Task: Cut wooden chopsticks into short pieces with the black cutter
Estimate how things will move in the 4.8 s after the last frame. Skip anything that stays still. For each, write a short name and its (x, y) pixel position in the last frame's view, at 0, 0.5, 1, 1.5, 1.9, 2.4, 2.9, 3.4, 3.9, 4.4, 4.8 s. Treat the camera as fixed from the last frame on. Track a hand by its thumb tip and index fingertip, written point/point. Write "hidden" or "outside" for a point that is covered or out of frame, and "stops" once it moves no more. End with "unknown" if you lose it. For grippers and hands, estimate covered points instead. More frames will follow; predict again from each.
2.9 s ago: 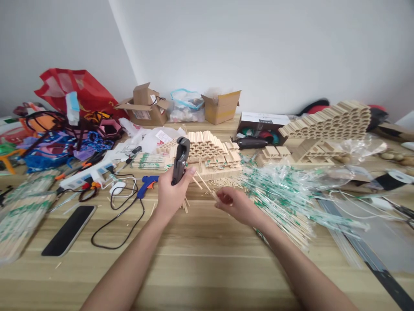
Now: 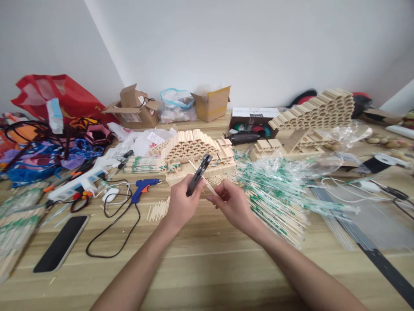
black cutter: (199, 175) (199, 174) (195, 172) (197, 172) (188, 169) (204, 179) (206, 180) (200, 175) (200, 178) (210, 186) (210, 183)
wooden measuring stick with thick handle: (211, 188) (211, 188) (211, 186) (212, 187) (226, 171) (220, 180) (221, 181) (222, 183) (219, 216) stops
wooden chopstick: (202, 176) (201, 176) (200, 176) (202, 177) (221, 158) (208, 164) (208, 166) (205, 168) (213, 178) (226, 182) (225, 183)
left hand: (204, 181)/(201, 186) (205, 182)/(202, 187) (205, 181)/(201, 186) (206, 182)/(203, 186) (179, 178)/(183, 169) (189, 190)/(197, 179) (193, 190)/(198, 184) (189, 184)/(191, 178) (202, 181)/(189, 192) (213, 189)/(203, 196) (209, 187)/(195, 193)
right hand: (206, 195)/(217, 197) (209, 194)/(218, 196) (210, 192)/(219, 194) (209, 193)/(219, 195) (223, 179)/(230, 181) (217, 185)/(224, 185) (218, 184)/(225, 187) (221, 187)/(227, 188) (219, 200)/(225, 207) (224, 178)/(219, 178) (228, 173)/(219, 177)

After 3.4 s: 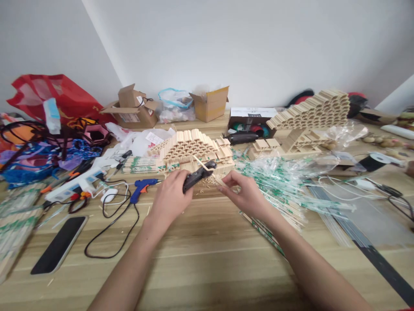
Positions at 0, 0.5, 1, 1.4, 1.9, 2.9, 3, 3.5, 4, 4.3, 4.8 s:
black cutter: (199, 175) (199, 178) (210, 186) (209, 183) (208, 185) (196, 172) (188, 165) (180, 160) (184, 162) (185, 161) (188, 164)
wooden measuring stick with thick handle: (221, 182) (217, 216) stops
wooden chopstick: (204, 168) (212, 178) (225, 182) (224, 183) (224, 183) (230, 182) hidden hidden hidden hidden hidden
left hand: (189, 183)/(191, 177) (201, 181)/(189, 192) (212, 188)/(202, 195) (208, 187)/(194, 193) (209, 188)/(195, 196) (196, 177)/(181, 189) (186, 170)/(175, 188) (178, 168)/(164, 188) (180, 169)/(170, 190) (180, 169)/(175, 186) (185, 171)/(180, 187)
right hand: (220, 186)/(226, 188) (218, 200)/(224, 206) (222, 177)/(218, 178) (226, 172)/(218, 177) (222, 177)/(219, 178) (220, 183)/(222, 187) (206, 200)/(210, 205) (214, 184)/(213, 174) (179, 197)/(176, 195) (224, 200)/(224, 205) (243, 212)/(244, 218)

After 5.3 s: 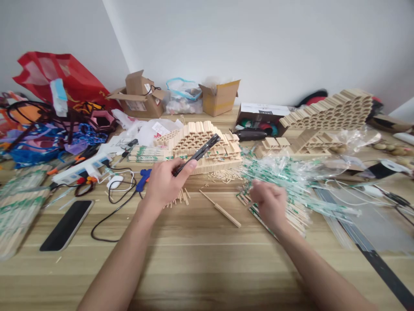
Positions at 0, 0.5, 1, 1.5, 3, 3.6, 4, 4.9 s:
black cutter: (197, 155) (213, 163) (198, 154) (182, 146) (177, 149) (196, 157) (209, 170) (221, 177)
wooden chopstick: hidden (219, 185) (215, 188) (212, 183) (224, 203) (248, 184) (246, 180) (243, 188)
wooden chopstick: hidden hidden (214, 190) (211, 185) (240, 207) stops
clear and green chopstick wrapper: (254, 192) (226, 195) (235, 210) (280, 172) hidden hidden hidden hidden
left hand: (193, 162)/(184, 179) (214, 177)/(199, 182) (205, 169)/(197, 175) (191, 159)/(183, 170) (184, 158)/(177, 167) (197, 167)/(190, 165) (206, 177)/(199, 175) (221, 183)/(207, 188)
right hand: (254, 182)/(266, 203) (222, 198)/(225, 208) (230, 204)/(227, 218) (280, 172)/(279, 174) (239, 206)/(233, 208) (235, 184)/(231, 186) (241, 174)/(230, 171) (237, 174)/(231, 181)

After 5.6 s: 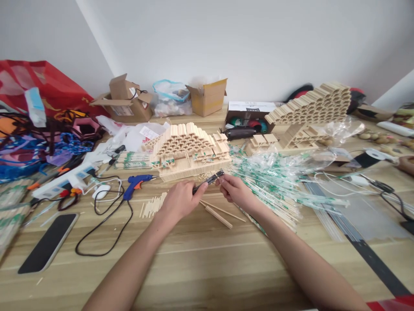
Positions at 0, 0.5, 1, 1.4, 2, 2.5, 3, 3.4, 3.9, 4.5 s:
black cutter: (208, 181) (208, 185) (205, 182) (203, 174) (208, 176) (211, 178) stops
wooden chopstick: (232, 194) (235, 204) (234, 204) (228, 189) (233, 199) (230, 193) stops
left hand: (206, 184)/(195, 196) (207, 186)/(196, 201) (204, 184)/(191, 199) (205, 184)/(197, 192) (197, 186)/(196, 177) (192, 190)/(195, 178) (193, 191)/(195, 184) stops
right hand: (217, 180)/(218, 186) (215, 186)/(216, 190) (215, 184)/(217, 189) (221, 177)/(216, 173) (222, 175)/(221, 183) (223, 174)/(223, 186) stops

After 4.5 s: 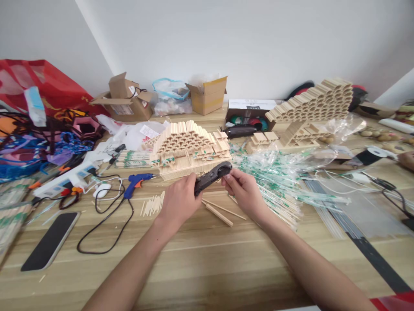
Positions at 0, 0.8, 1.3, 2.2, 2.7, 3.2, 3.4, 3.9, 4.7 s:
black cutter: (212, 177) (212, 178) (212, 178) (211, 177) (199, 169) (155, 147) (160, 151) (160, 149) (172, 155)
wooden measuring stick with thick handle: (215, 213) (215, 213) (215, 213) (215, 213) (215, 213) (215, 213) (207, 206) (206, 194) (206, 194)
wooden chopstick: (230, 192) (230, 192) (230, 192) (227, 185) (214, 179) (185, 166) (182, 168) (186, 176) (194, 178)
left hand: (195, 190)/(195, 185) (194, 190)/(195, 185) (195, 190)/(195, 186) (196, 188)/(196, 184) (204, 184)/(197, 190) (175, 162)/(172, 164) (174, 163)/(169, 167) (176, 163)/(170, 169) (185, 165)/(180, 172)
right hand: (224, 173)/(224, 185) (223, 175)/(223, 183) (224, 175)/(224, 183) (222, 176)/(223, 179) (228, 168)/(233, 170) (218, 180)/(222, 191) (211, 206)/(213, 206) (213, 198)/(212, 198) (207, 193)/(208, 201)

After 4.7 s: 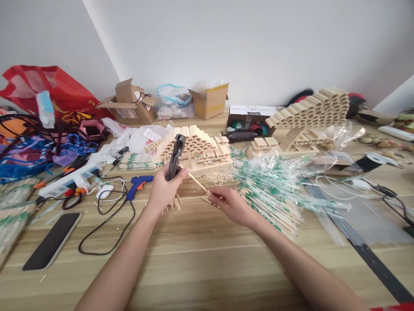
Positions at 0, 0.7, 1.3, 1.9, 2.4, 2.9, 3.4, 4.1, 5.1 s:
black cutter: (175, 157) (206, 179) (209, 181) (209, 181) (209, 181) (205, 180) (204, 180) (208, 182) (214, 193)
wooden measuring stick with thick handle: (208, 196) (222, 177) (222, 181) (222, 181) (222, 181) (219, 183) (219, 218) (213, 222) (213, 222)
wooden chopstick: (196, 181) (209, 154) (208, 158) (208, 158) (208, 158) (208, 159) (210, 164) (213, 163) (223, 171)
left hand: (188, 168)/(183, 175) (195, 189)/(196, 185) (196, 192)/(196, 191) (194, 192)/(195, 191) (194, 193)/(196, 192) (190, 189)/(191, 187) (206, 185)/(189, 196) (207, 184)/(194, 192) (217, 194)/(201, 202)
right hand: (209, 195)/(209, 204) (222, 180)/(220, 184) (221, 181)/(223, 189) (220, 182)/(223, 189) (220, 181)/(222, 188) (219, 185)/(223, 191) (217, 210)/(219, 213) (220, 184)/(221, 187) (222, 181)/(223, 187)

